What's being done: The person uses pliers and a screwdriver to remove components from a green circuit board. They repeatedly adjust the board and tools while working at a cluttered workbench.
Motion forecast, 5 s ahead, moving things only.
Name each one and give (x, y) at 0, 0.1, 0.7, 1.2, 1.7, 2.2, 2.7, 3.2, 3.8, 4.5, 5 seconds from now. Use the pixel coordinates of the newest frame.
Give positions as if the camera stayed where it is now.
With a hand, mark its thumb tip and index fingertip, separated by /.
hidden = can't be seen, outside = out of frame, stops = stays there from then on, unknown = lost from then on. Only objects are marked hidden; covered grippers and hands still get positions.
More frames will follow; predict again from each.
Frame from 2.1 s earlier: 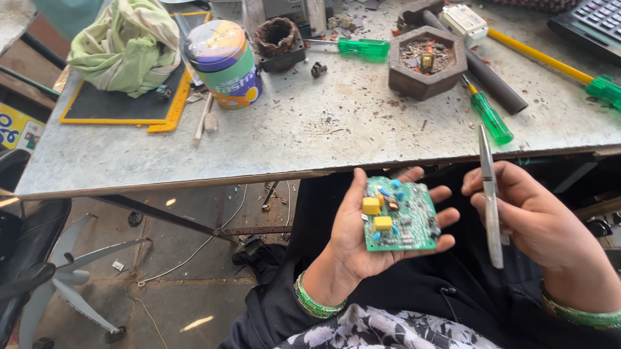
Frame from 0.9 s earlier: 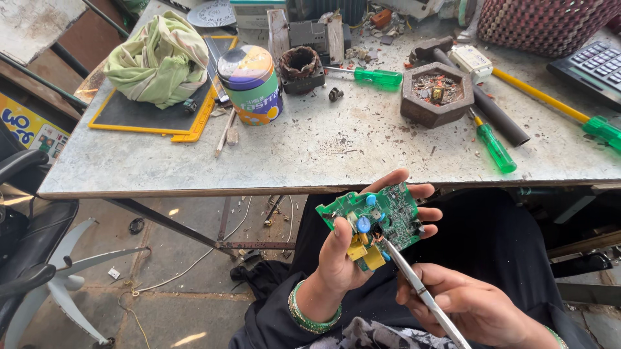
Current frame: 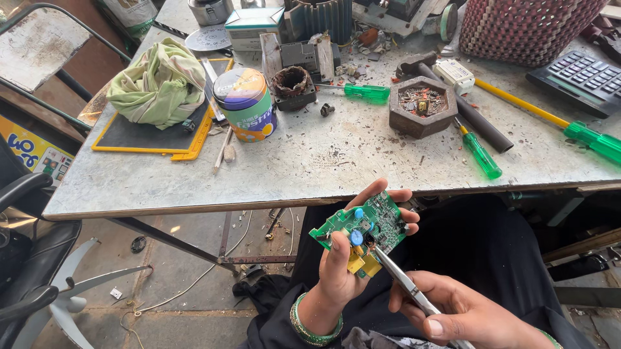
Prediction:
green circuit board: (364, 231) (365, 232) (376, 227) (377, 226) (368, 227) (359, 222) (352, 227) (344, 225) (344, 227) (346, 230) (349, 229)
silver long-nose pliers: (420, 300) (422, 299) (416, 273) (536, 154) (546, 146) stops
small green screwdriver with yellow collar: (476, 150) (476, 150) (476, 150) (476, 150) (470, 142) (475, 224) (415, 269) (399, 271) (403, 274) (394, 275) (395, 276)
left hand: (333, 236)/(382, 180) (336, 239)/(384, 182) (366, 223)/(390, 178) (324, 189)/(386, 178) (321, 195)/(374, 178) (311, 192)/(359, 171) (307, 207)/(352, 170) (301, 213)/(341, 173) (297, 215)/(339, 172) (301, 222)/(340, 178) (307, 223)/(343, 178)
right hand: (429, 324)/(394, 309) (433, 321)/(395, 309) (408, 291)/(406, 269) (525, 181)/(545, 155) (469, 158)/(483, 142) (491, 246)/(482, 215) (434, 285)/(415, 257) (415, 286)/(400, 257) (420, 287)/(401, 259) (403, 292)/(393, 258) (401, 288)/(397, 258)

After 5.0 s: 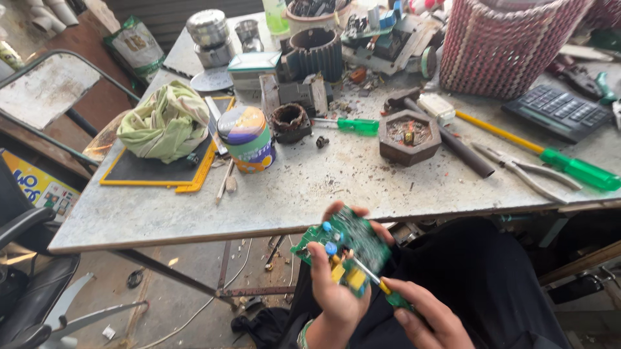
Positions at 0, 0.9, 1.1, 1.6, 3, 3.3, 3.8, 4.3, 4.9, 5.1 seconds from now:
green circuit board: (345, 249) (351, 249) (293, 229) (356, 251) (382, 274) (382, 276) (384, 272) (373, 261) (365, 253) (353, 250)
silver long-nose pliers: (522, 170) (522, 170) (522, 170) (522, 170) (522, 170) (522, 170) (522, 170) (522, 170) (548, 187) (475, 275)
small green screwdriver with yellow collar: (390, 294) (404, 270) (441, 225) (485, 181) (482, 187) stops
left hand: (307, 244)/(339, 202) (312, 229)/(346, 204) (286, 221)/(315, 196) (322, 231)/(359, 206) (354, 287)/(392, 237) (357, 289)/(394, 240) (366, 292)/(397, 232) (353, 261)/(382, 218) (332, 250)/(364, 209) (315, 248)/(352, 204)
right hand: (398, 309)/(393, 278) (413, 292)/(391, 270) (444, 253)/(430, 223) (465, 205)/(460, 180) (411, 318)/(401, 301) (415, 319)/(403, 302) (449, 272)/(444, 251) (532, 175)/(525, 159) (548, 207)/(548, 188) (466, 286)/(464, 256)

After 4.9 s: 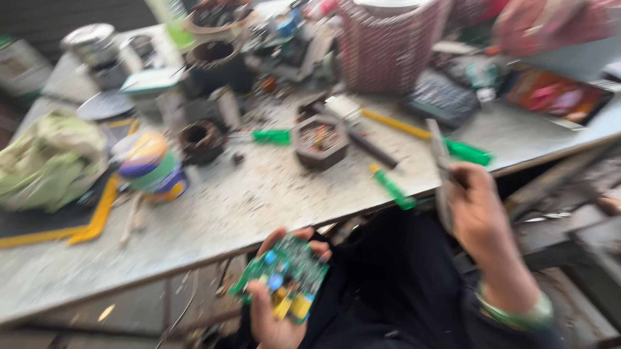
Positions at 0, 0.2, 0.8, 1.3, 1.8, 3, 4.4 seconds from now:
green circuit board: (285, 278) (271, 279) (265, 292) (271, 293) (277, 275) (283, 281) (282, 275)
silver long-nose pliers: (442, 174) (394, 271) (331, 333) (329, 318) (329, 284) (335, 313) (337, 327)
left hand: (247, 286)/(282, 230) (227, 289)/(266, 230) (229, 328)/(267, 240) (234, 319)/(271, 238) (258, 280)/(267, 228) (245, 308)/(289, 228) (237, 284)/(283, 225)
right hand: (449, 191)/(446, 174) (394, 280)/(389, 252) (352, 339)/(338, 310) (340, 341)/(336, 319) (345, 292)/(344, 269) (343, 348)/(339, 296) outside/(333, 323)

